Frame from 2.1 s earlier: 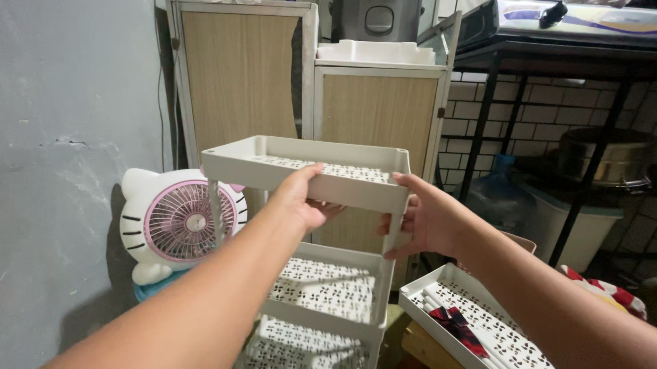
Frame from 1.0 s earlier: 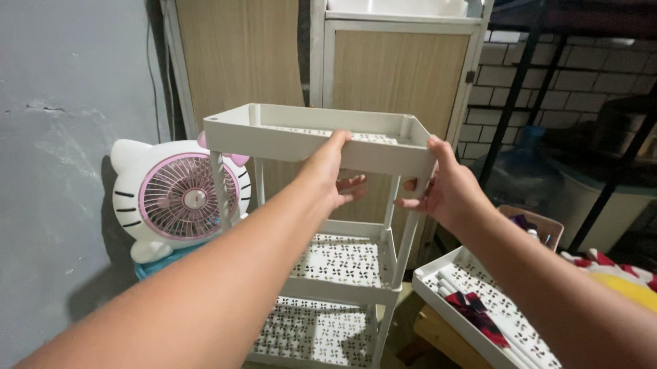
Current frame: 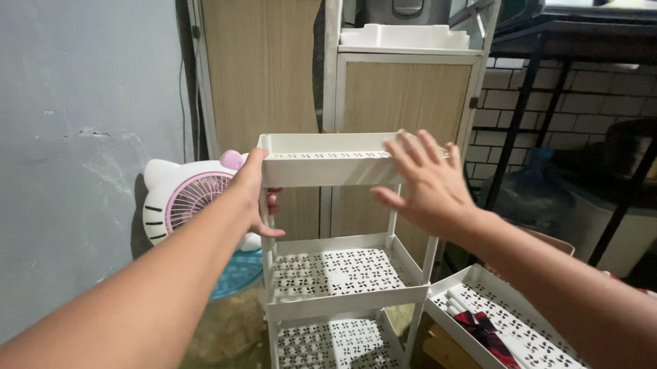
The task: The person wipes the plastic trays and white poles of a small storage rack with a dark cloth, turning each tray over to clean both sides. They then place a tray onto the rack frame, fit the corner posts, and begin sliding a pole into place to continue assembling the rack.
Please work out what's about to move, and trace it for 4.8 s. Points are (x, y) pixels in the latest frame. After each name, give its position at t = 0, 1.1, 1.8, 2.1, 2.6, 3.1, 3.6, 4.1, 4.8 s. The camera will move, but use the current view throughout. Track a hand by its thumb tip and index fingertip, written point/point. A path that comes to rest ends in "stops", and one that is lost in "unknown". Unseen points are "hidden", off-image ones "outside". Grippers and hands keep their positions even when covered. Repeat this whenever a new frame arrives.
left hand: (267, 148)/(281, 184) (266, 160)/(279, 190) (270, 160)/(276, 202) (267, 160)/(277, 201) (254, 152)/(269, 180) (254, 153)/(267, 180) (357, 202)/(336, 151) (357, 216)/(341, 156) (343, 216)/(336, 154)
right hand: (374, 193)/(388, 140) (410, 212)/(417, 149) (449, 200)/(459, 160) (445, 199)/(456, 155) (431, 215)/(452, 161) (433, 207)/(451, 159) (455, 159)/(429, 203) (454, 165)/(434, 181) (468, 192)/(446, 212)

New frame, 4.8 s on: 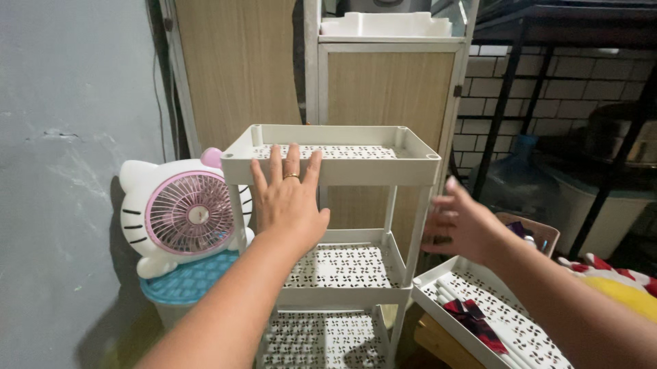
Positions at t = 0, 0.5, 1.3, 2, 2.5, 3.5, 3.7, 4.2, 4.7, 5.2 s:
dark red plaid cloth: (473, 323) (468, 313) (465, 301) (466, 242) (435, 240) (395, 236) (389, 243) (377, 272) (391, 264) (355, 270)
white plastic pole: hidden hidden hidden (456, 235) (386, 271) (343, 271) (343, 271) (348, 262) (346, 255) (358, 252)
left hand: (325, 213)/(315, 149) (365, 278)/(360, 230) (392, 309)/(386, 282) (428, 294)/(405, 264) (361, 280)/(361, 293) (305, 272)/(305, 287) (308, 271)/(306, 285) (311, 262)/(313, 274) (302, 256)/(303, 267) (314, 253)/(319, 265)
right hand: (452, 183)/(432, 205) (485, 328)/(479, 322) (474, 329)/(470, 313) (459, 231)/(453, 226) (422, 219)/(422, 208) (411, 225)/(415, 202) (406, 215)/(399, 205) (383, 247)/(370, 238) (392, 248)/(375, 231) (373, 260)/(352, 242)

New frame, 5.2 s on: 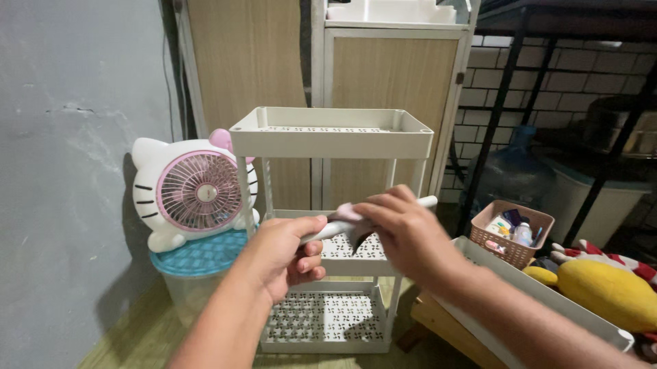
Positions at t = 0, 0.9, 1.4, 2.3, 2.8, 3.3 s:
dark red plaid cloth: (359, 225) (405, 220) (378, 230) (396, 220) (406, 235) (372, 220)
white plastic pole: (361, 220) (353, 225) (363, 229) (357, 216) (344, 210) (356, 217)
left hand: (321, 219)/(325, 230) (309, 215)/(313, 235) (318, 217)/(315, 238) (296, 190)/(300, 204) (285, 184)/(287, 187) (319, 193)/(311, 192)
right hand: (375, 228)/(356, 211) (407, 217)/(410, 210) (390, 232)/(394, 228) (398, 222)/(407, 228) (397, 231)/(409, 235) (357, 235)/(357, 212)

